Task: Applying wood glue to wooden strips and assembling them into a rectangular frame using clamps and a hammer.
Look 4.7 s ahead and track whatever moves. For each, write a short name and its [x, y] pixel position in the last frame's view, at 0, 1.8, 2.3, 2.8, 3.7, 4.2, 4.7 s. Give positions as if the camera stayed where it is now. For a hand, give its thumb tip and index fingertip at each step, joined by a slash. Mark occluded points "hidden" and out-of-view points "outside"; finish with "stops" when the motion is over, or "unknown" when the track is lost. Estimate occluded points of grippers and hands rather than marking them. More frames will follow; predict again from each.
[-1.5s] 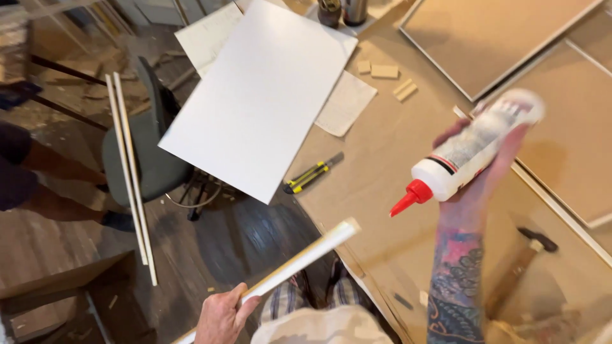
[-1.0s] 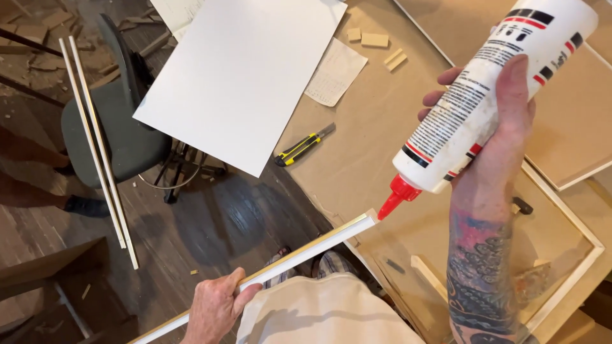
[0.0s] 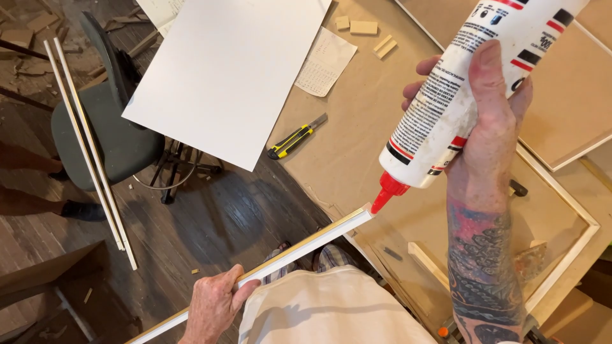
white glue bottle with red nozzle: [469, 96] [356, 82] [352, 69] [337, 52] [312, 65] stops
L-shaped white and gold frame half: [268, 269] [276, 271] [289, 269] [281, 270] [269, 279] stops
left hand: [255, 281]/[234, 289] [252, 301]/[232, 315] [9, 158]/[1, 156] [253, 304]/[237, 322] [247, 302]/[227, 311] stops
right hand: [483, 49]/[466, 51] [340, 88]/[323, 72] [333, 83]/[320, 71] [311, 90]/[293, 69] [377, 221]/[342, 200] [386, 231]/[345, 207] [405, 236]/[353, 213]

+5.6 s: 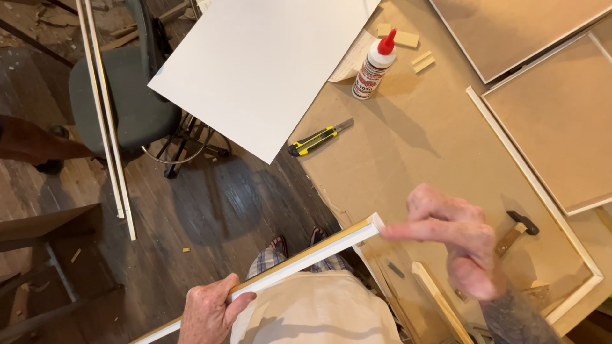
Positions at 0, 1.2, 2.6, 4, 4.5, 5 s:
L-shaped white and gold frame half: [275, 274] [273, 277] [272, 275] [288, 81] [349, 208] [335, 165]
right hand: [483, 279]/[388, 227] [453, 257]/[376, 217] [504, 276]/[398, 230] [399, 202]/[467, 173] [473, 157]/[539, 139] [455, 112]/[496, 87]

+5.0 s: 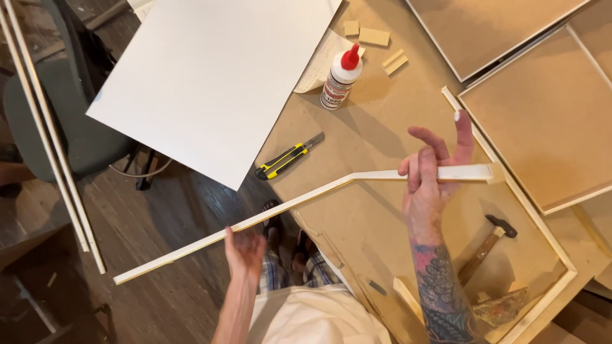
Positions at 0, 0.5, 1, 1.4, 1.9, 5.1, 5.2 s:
white glue bottle with red nozzle: [341, 79] [341, 79] [341, 79] [346, 81] outside outside outside
L-shaped white and gold frame half: [306, 198] [299, 189] [312, 183] [316, 184] [323, 198] [312, 207] [308, 204]
left hand: [237, 230]/[241, 235] [390, 178]/[393, 164] [391, 175]/[395, 160] [391, 179]/[396, 158] [391, 188]/[395, 168] [404, 184]/[408, 167] [402, 183]/[406, 166]
right hand: [427, 148]/[469, 119] [461, 153]/[459, 103] [367, 87]/[383, 76] [340, 89]/[383, 39] outside [588, 65]/outside outside

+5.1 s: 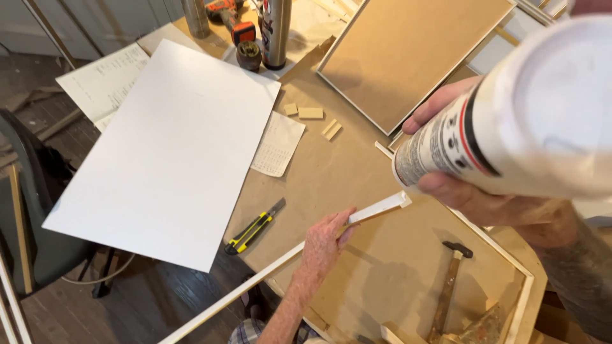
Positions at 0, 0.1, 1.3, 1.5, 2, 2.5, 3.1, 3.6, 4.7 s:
white glue bottle with red nozzle: [497, 134] [501, 85] [344, 93] [338, 105] stops
L-shaped white and gold frame half: [277, 264] [274, 262] [281, 231] [281, 242] [277, 257] [278, 257] [277, 257] stops
right hand: [414, 124]/[445, 140] [485, 58]/[504, 13] [330, 112]/[299, 103] [347, 106]/[336, 84] [424, 207]/[402, 182] [420, 210]/[395, 186] [423, 207]/[396, 178] [435, 206]/[397, 190] [412, 235]/[384, 195]

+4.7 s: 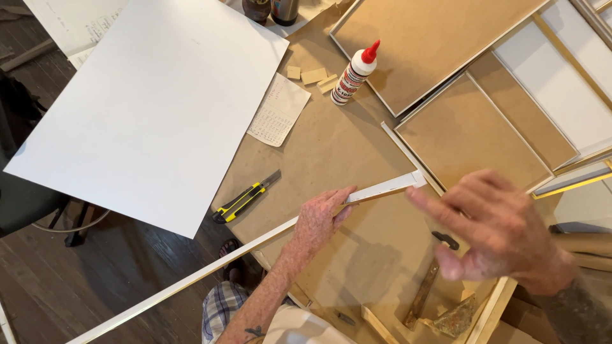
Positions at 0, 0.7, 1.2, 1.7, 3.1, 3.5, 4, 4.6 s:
L-shaped white and gold frame half: [268, 235] [266, 237] [265, 240] [265, 241] [289, 246] [253, 246] [258, 242] [259, 235]
left hand: [352, 205]/[354, 191] [352, 206]/[353, 190] [350, 207]/[353, 190] [350, 207]/[352, 190] [337, 215]/[341, 199] [326, 215]/[323, 202] [322, 211]/[319, 200] [329, 200]/[327, 192]
right hand: [438, 239]/[412, 191] [445, 223]/[421, 172] [449, 216]/[423, 174] [453, 228]/[423, 188] [288, 343]/[290, 335] [226, 319]/[239, 295] [242, 293]/[251, 277] [150, 305]/[179, 277]

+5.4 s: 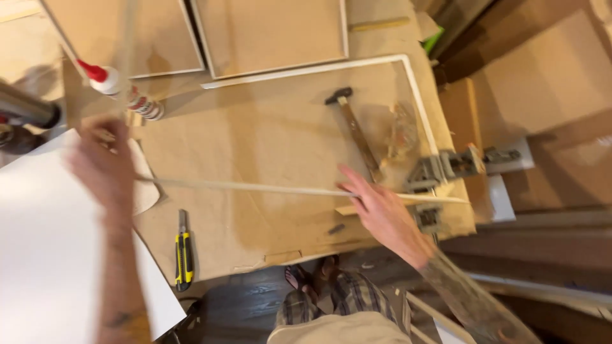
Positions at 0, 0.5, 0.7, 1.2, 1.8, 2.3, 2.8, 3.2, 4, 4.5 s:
L-shaped white and gold frame half: [225, 185] [276, 223] [274, 219] [265, 222] [262, 217] [264, 210] [308, 197] [319, 189] [328, 183] [328, 183]
L-shaped white and gold frame half: [330, 66] [330, 66] [330, 66] [330, 66] [330, 66] [330, 66] [330, 66] [330, 66] [404, 100] [405, 106]
paint-stained flat angular scrap: [402, 132] [402, 132] [402, 132] [402, 132] [402, 132] [402, 132] [402, 132] [402, 132] [427, 146] [426, 158]
left hand: [112, 118]/[106, 125] [199, 204]/[194, 206] [197, 197]/[196, 201] [198, 200]/[192, 200] [207, 198]/[203, 198] [331, 213]/[333, 201] [389, 208]/[404, 197] [414, 203]/[427, 193] [421, 151]/[414, 136] [421, 165]/[414, 150]
right hand: [350, 205]/[337, 176] [370, 200]/[348, 184] [370, 201]/[344, 183] [353, 207]/[337, 191] [348, 201]/[337, 190] [409, 205]/[401, 190] [477, 187]/[467, 172] [478, 176]/[468, 164] [433, 128]/[435, 105] [435, 128]/[434, 108]

